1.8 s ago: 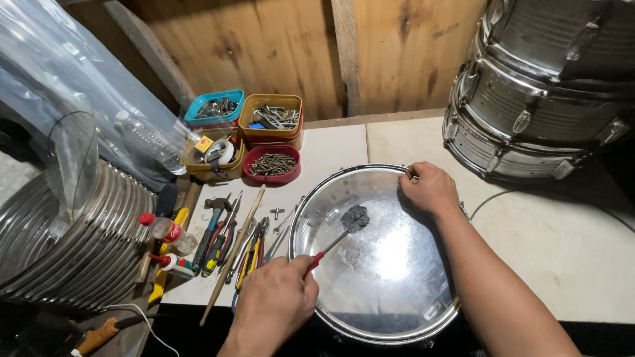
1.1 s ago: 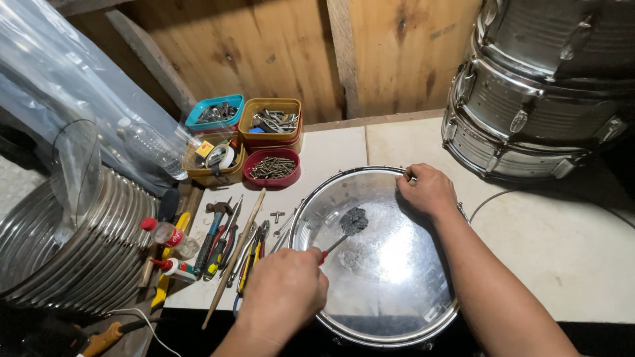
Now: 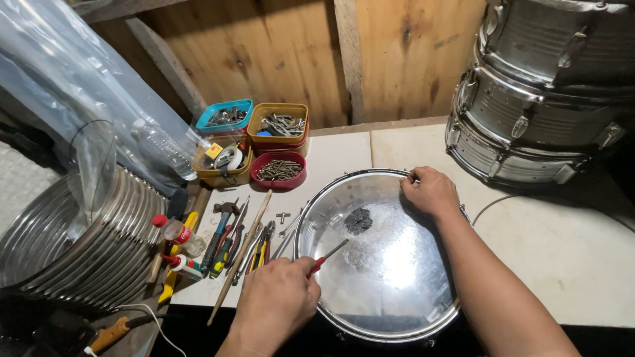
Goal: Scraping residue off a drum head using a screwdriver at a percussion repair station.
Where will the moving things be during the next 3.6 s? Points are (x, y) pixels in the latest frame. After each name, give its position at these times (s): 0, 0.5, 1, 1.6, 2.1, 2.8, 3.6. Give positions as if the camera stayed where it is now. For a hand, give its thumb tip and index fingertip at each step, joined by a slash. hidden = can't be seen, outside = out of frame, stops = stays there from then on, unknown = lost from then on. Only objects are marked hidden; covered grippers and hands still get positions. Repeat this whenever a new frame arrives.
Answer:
left hand: (311, 280)/(309, 274) (313, 272)/(312, 269) (317, 272)/(317, 264) (310, 275)/(313, 266) (312, 271)/(313, 263) (309, 268)/(309, 260) (309, 265)/(306, 259)

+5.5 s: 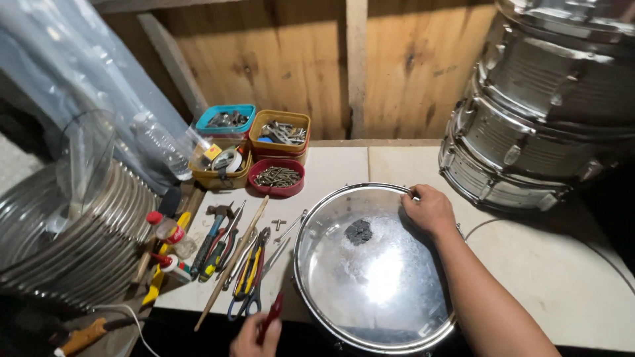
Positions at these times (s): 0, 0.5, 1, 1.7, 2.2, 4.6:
red-handled flathead screwdriver: (277, 302) (351, 322) (452, 349) (507, 312) (489, 221) (413, 279)
chrome snare drum with dark residue on its clear head: (378, 268) (380, 267) (375, 269) (379, 269) (384, 263) (391, 247)
right hand: (405, 196)/(408, 200) (416, 199)/(419, 219) outside (480, 327)/(474, 316) (478, 241)/(476, 247) (449, 279)/(419, 255)

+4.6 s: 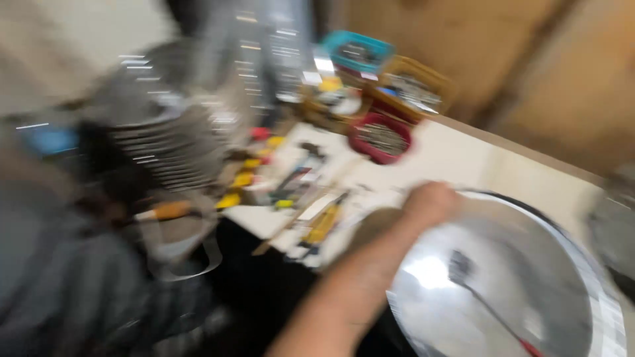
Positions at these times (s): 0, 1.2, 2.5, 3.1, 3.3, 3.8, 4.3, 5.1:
red-handled flathead screwdriver: (511, 332) (510, 347) (515, 347) (521, 340) (520, 354) (512, 345) (521, 351) (533, 346)
chrome snare drum with dark residue on its clear head: (504, 286) (492, 300) stops
left hand: (456, 197)/(446, 200) (468, 197)/(446, 200) (471, 199)/(447, 201) stops
right hand: outside/(535, 312) outside outside outside outside outside outside outside

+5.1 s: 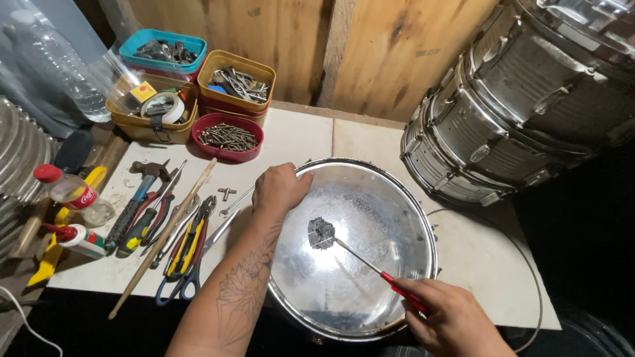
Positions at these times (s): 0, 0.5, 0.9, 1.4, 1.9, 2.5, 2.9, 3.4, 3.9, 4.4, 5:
red-handled flathead screwdriver: (378, 271) (373, 269) (379, 268) (371, 271) (371, 276) (367, 273) (366, 278) (370, 285) (360, 282) (364, 291) (367, 276)
left hand: (310, 172)/(293, 179) (312, 172)/(293, 179) (311, 173)/(293, 179) (312, 169)/(293, 178) (297, 164)/(293, 177) (298, 165)/(294, 181) stops
right hand: (405, 308)/(394, 283) (406, 304)/(385, 278) (408, 306)/(390, 277) (406, 301)/(383, 281) (398, 312)/(384, 287) (400, 311)/(381, 284) (392, 317)/(374, 286) (391, 326)/(380, 295) (383, 327)/(370, 298) (383, 332)/(375, 304) (388, 315)/(372, 278)

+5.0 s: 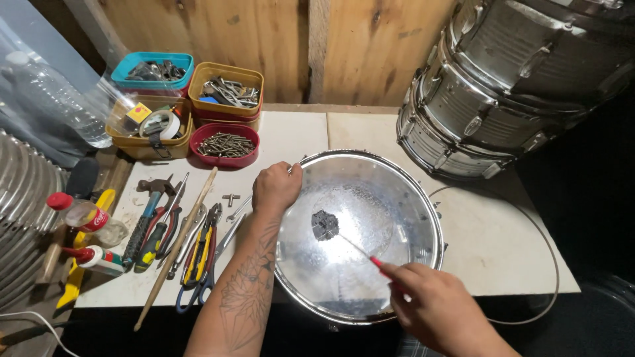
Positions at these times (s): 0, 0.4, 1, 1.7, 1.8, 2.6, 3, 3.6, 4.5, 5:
red-handled flathead screwdriver: (370, 258) (368, 262) (377, 255) (371, 257) (371, 258) (378, 254) (376, 252) (392, 246) (380, 246) (389, 250)
right hand: (395, 293)/(375, 260) (396, 299)/(381, 276) (404, 293)/(391, 269) (400, 292)/(385, 269) (399, 291)/(386, 270) (409, 285)/(394, 265) (408, 280)/(394, 269) (423, 275)/(402, 252) (412, 269)/(396, 257) (422, 273)/(404, 258)

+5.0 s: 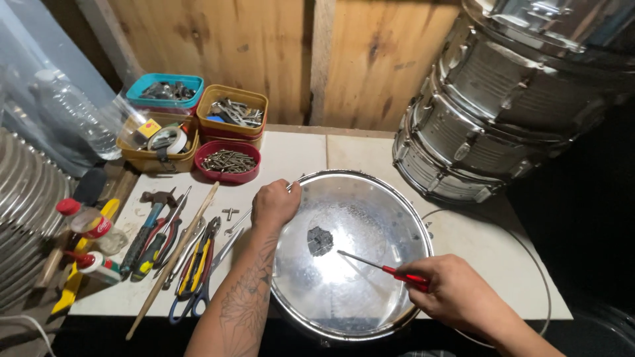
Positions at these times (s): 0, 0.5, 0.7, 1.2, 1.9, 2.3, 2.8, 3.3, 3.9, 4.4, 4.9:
red-handled flathead screwdriver: (380, 267) (372, 258) (371, 258) (376, 257) (371, 257) (376, 257) (371, 253) (392, 232) (311, 275) (282, 286) (286, 275)
left hand: (295, 182)/(288, 193) (295, 181)/(288, 195) (295, 181)/(289, 196) (295, 182)/(288, 193) (295, 181)/(288, 195) (295, 181)/(288, 193) (295, 181)/(288, 195) (281, 184)/(284, 183) (311, 301)/(309, 283) (261, 325)/(259, 292) (264, 310)/(273, 281)
right hand: (412, 289)/(395, 274) (403, 279)/(386, 268) (405, 279)/(386, 270) (406, 282)/(392, 266) (401, 278)/(387, 264) (403, 281)/(392, 267) (403, 272)/(387, 266) (420, 262)/(411, 242) (333, 342)/(319, 332) (392, 182)/(392, 171) (383, 182)/(380, 180)

